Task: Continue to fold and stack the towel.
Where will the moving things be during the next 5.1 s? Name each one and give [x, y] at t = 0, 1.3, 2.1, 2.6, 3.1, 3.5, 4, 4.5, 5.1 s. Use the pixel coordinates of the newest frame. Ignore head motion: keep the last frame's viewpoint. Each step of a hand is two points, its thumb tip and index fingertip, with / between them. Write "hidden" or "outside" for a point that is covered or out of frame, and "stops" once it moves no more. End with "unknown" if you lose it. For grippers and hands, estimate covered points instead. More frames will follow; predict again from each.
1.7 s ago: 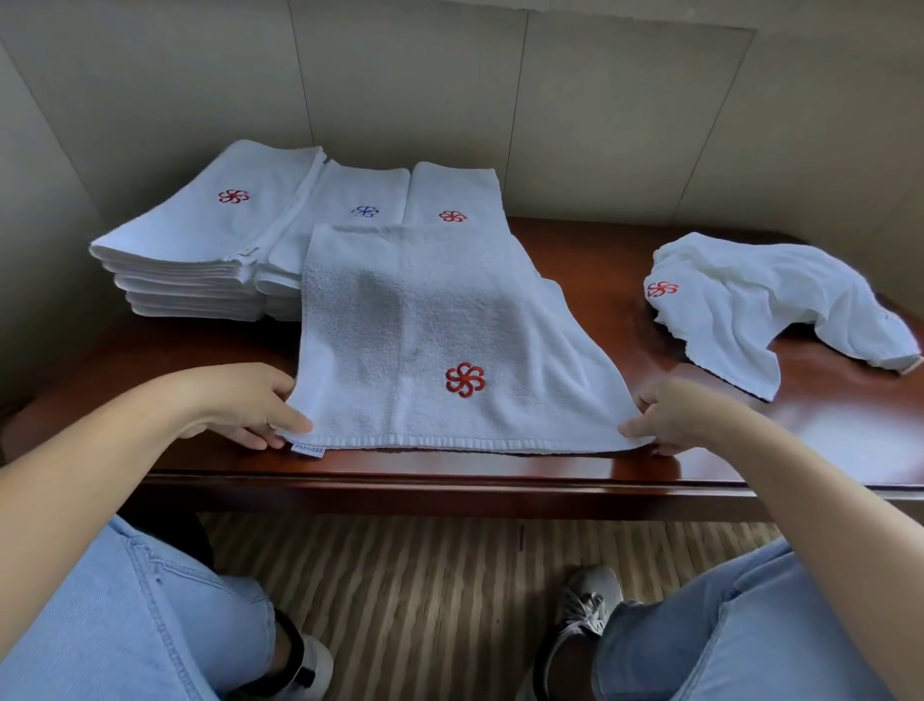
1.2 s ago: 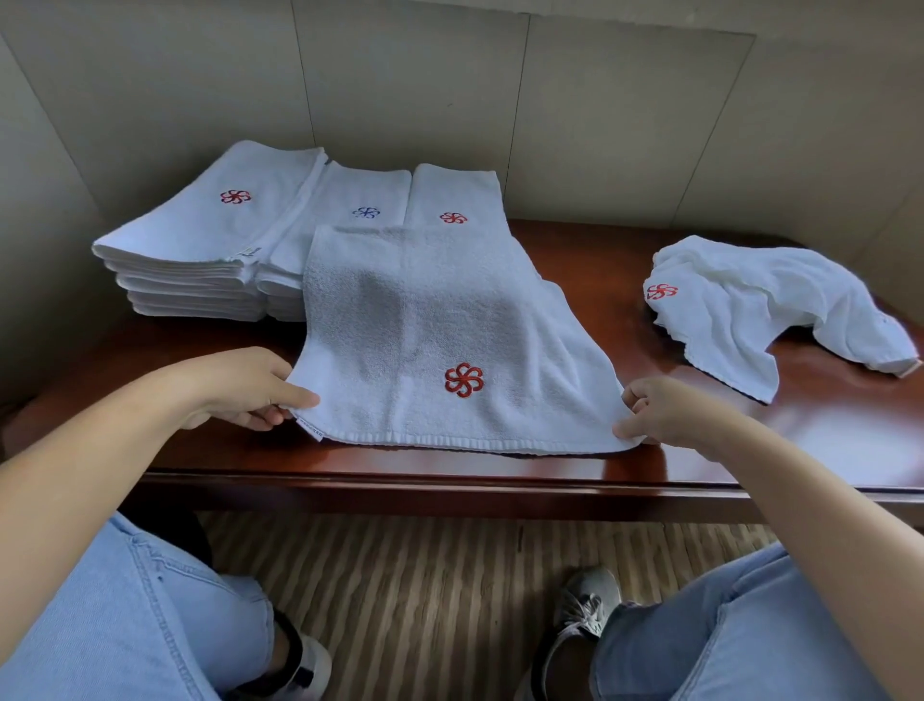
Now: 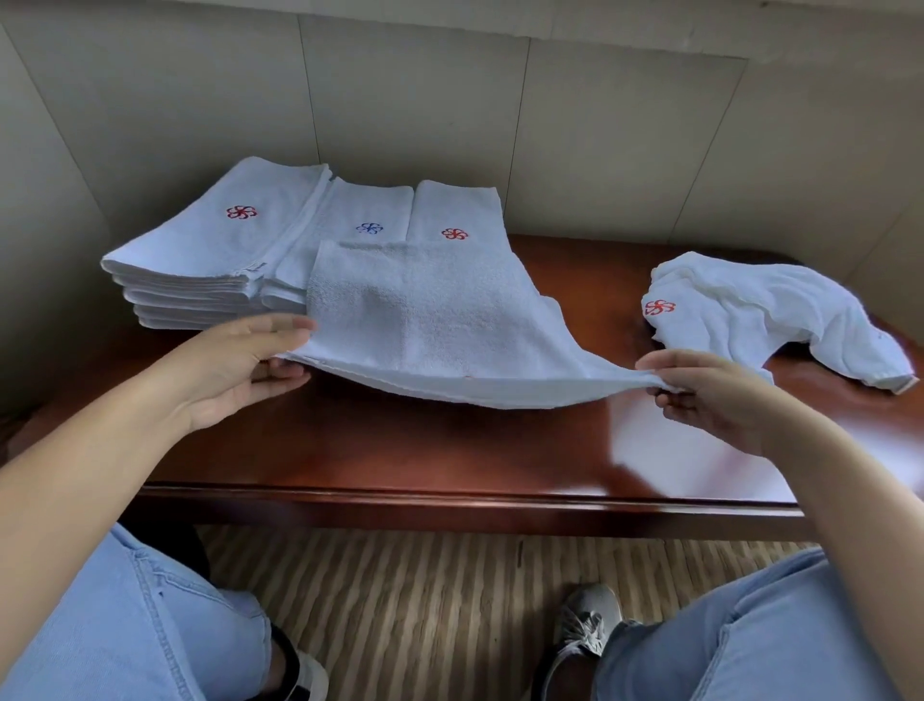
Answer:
white towel with red flower: [440, 335] [511, 350] [461, 393] [462, 396] [464, 405] [464, 405] [464, 405] [464, 405] [468, 424]
left hand: [311, 341]/[317, 331] [219, 76]/[202, 128] [292, 317]/[291, 321] [271, 431]/[279, 435] [444, 352]/[451, 334] [453, 376]/[454, 354] [380, 378]/[365, 350] [503, 392]/[509, 372] [603, 369]/[595, 363]
right hand: [656, 379]/[637, 366] [791, 99]/[773, 140] [632, 339]/[634, 344] [633, 446]/[639, 441] [491, 361]/[477, 353] [466, 379]/[463, 359] [548, 383]/[559, 360] [570, 396]/[570, 368] [614, 376]/[618, 360]

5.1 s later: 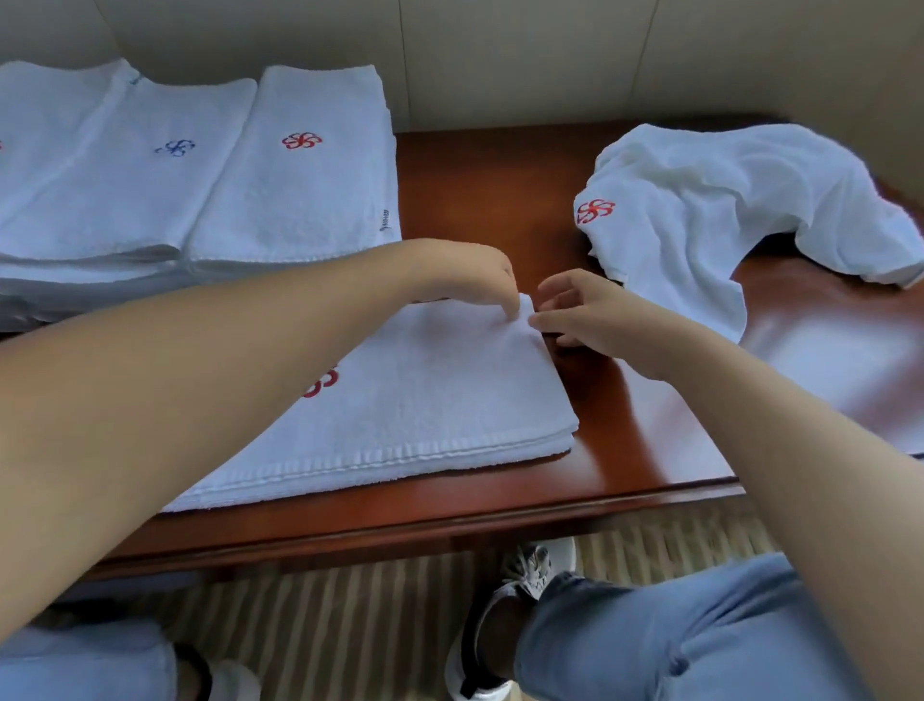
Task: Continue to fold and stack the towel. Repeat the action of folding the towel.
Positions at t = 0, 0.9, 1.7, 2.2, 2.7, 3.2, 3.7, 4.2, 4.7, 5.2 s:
white towel with red flower: [368, 397] [259, 313] outside outside [136, 133] [196, 197] [97, 149] [50, 136] [75, 146] [75, 146]
left hand: [514, 312]/[507, 303] outside unknown
right hand: [526, 322]/[535, 297] [396, 113]/[459, 144] unknown

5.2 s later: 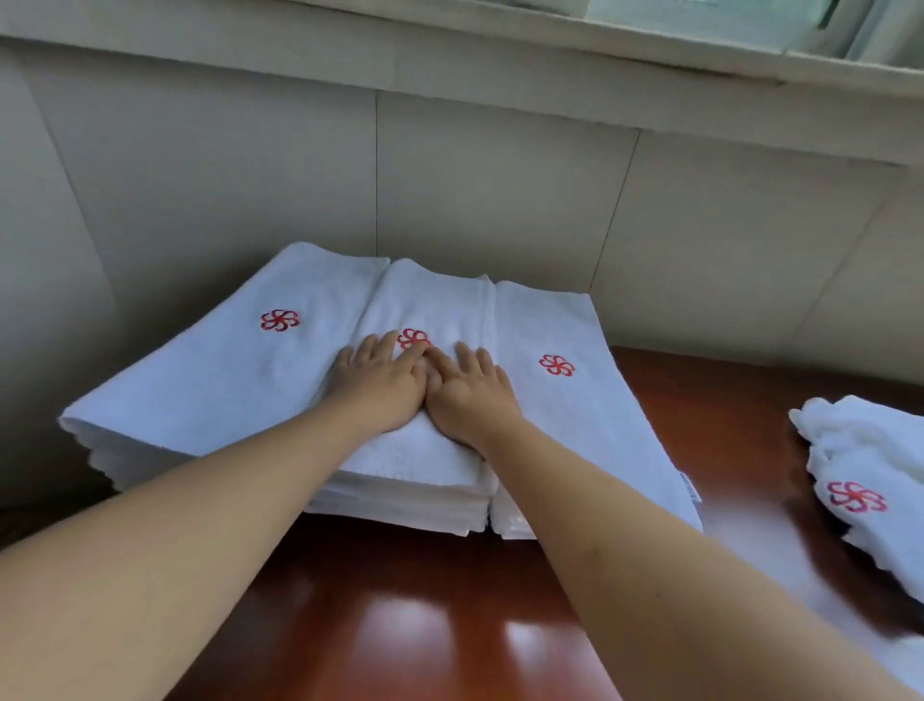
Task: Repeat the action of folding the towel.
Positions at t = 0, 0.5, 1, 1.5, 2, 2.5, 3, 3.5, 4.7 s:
white towel with red flower: [881, 470] [881, 470] [881, 470] [885, 501] [863, 498] outside [837, 468] [907, 450] [661, 551]
left hand: [416, 361]/[419, 336] [535, 479]/[527, 442] [896, 574]/[869, 513] [872, 482]/[839, 469] [854, 469]/[853, 474] outside outside outside [614, 573]/[641, 530]
right hand: [432, 367]/[430, 344] [528, 481]/[534, 440] outside/[922, 547] outside outside outside outside outside [888, 581]/[881, 550]

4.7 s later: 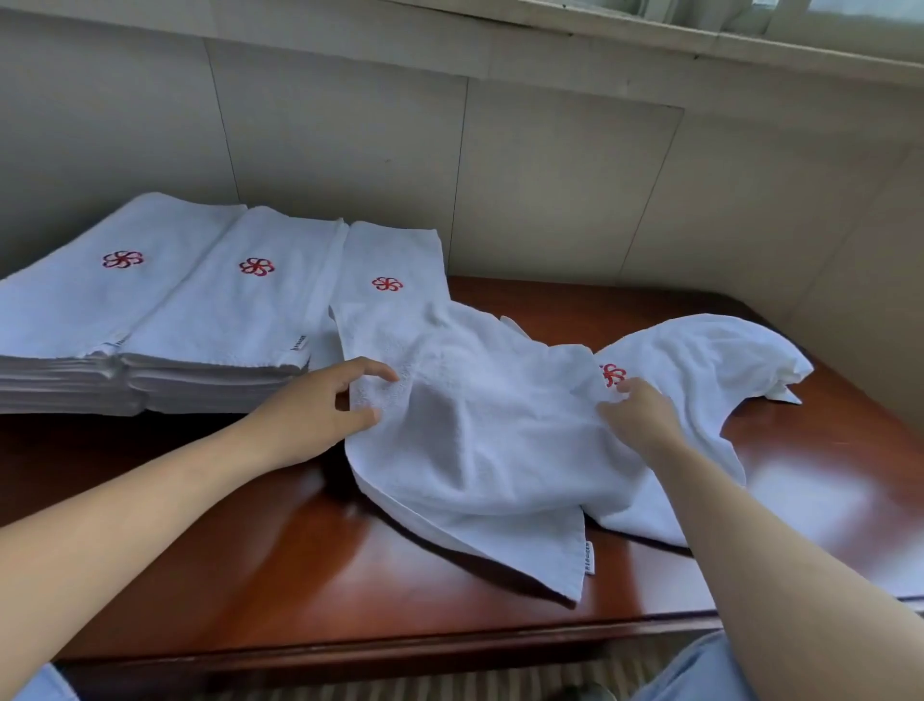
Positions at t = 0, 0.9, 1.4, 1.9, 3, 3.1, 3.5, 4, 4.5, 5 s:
white towel with red flower: [484, 426] [530, 364] [468, 346] [464, 344] [413, 453] [413, 453] [407, 457] [404, 471] [411, 460] [410, 456]
left hand: [379, 410]/[396, 378] [309, 216]/[305, 190] [235, 124]/[226, 89] [234, 169]/[244, 134] [273, 368]/[267, 303] [264, 454]/[268, 404] [247, 514]/[216, 495] [235, 536]/[186, 556] [249, 529]/[211, 544] [219, 494]/[210, 502]
right hand: [606, 410]/[613, 393] [781, 248]/[765, 246] [751, 212]/[753, 178] [728, 227]/[721, 229] [554, 393]/[543, 357] [544, 471]/[530, 454] [576, 500]/[583, 465] [594, 554]/[614, 555] [611, 524]/[618, 519] [614, 529]/[611, 527]

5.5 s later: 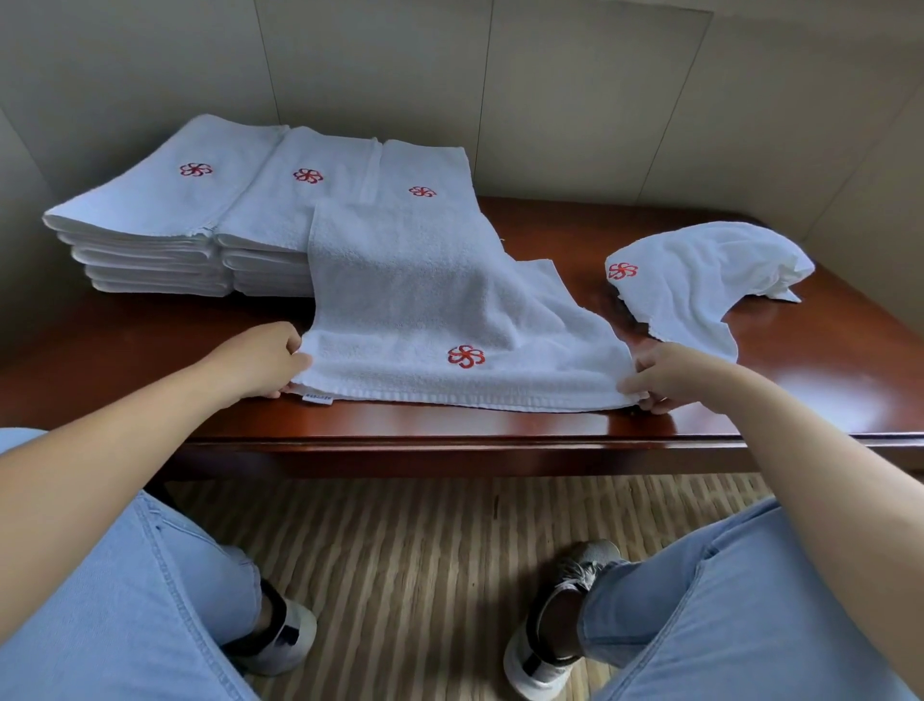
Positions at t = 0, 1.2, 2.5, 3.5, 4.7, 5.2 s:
white towel with red flower: [450, 318] [453, 317] [469, 243] [431, 353] [437, 356] [441, 364]
left hand: [304, 353]/[294, 362] [305, 384]/[306, 365] [290, 184]/[300, 180] [245, 195]/[261, 216] [268, 364]/[267, 392] [403, 314]/[412, 303]
right hand: [623, 392]/[634, 395] [625, 392]/[622, 391] [684, 217]/[664, 223] [614, 218]/[610, 240] [599, 381]/[608, 388] [463, 323]/[459, 313]

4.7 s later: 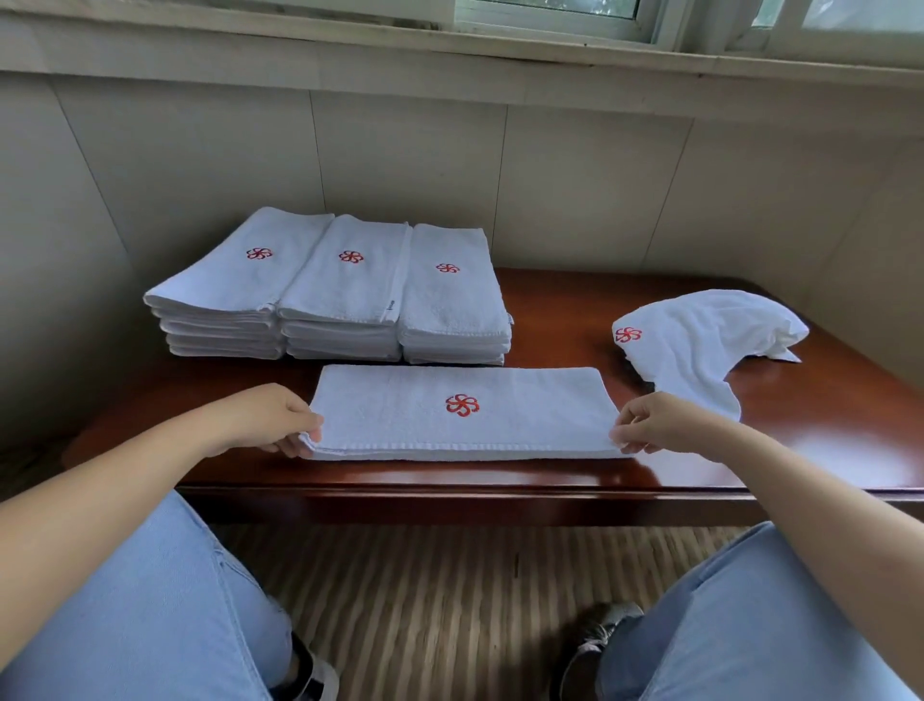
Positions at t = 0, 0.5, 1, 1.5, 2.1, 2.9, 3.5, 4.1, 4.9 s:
white towel with red flower: [462, 412] [465, 419] [465, 419] [465, 419] [465, 419] [465, 419] [485, 432] [488, 424] [506, 364]
left hand: [319, 419]/[316, 443] [433, 375]/[440, 365] [440, 396]/[444, 371] [399, 403]/[384, 377] [455, 414]/[444, 385] [575, 382]/[586, 386] [589, 388]/[586, 382] [602, 377]/[583, 371] [555, 215]/[538, 223]
right hand: [609, 435]/[618, 442] [485, 383]/[481, 374] [455, 400]/[455, 376] [532, 397]/[536, 375] [564, 401]/[572, 384] [590, 410]/[587, 387] [591, 404]/[591, 387] [594, 408]/[600, 410] [647, 293]/[654, 306]

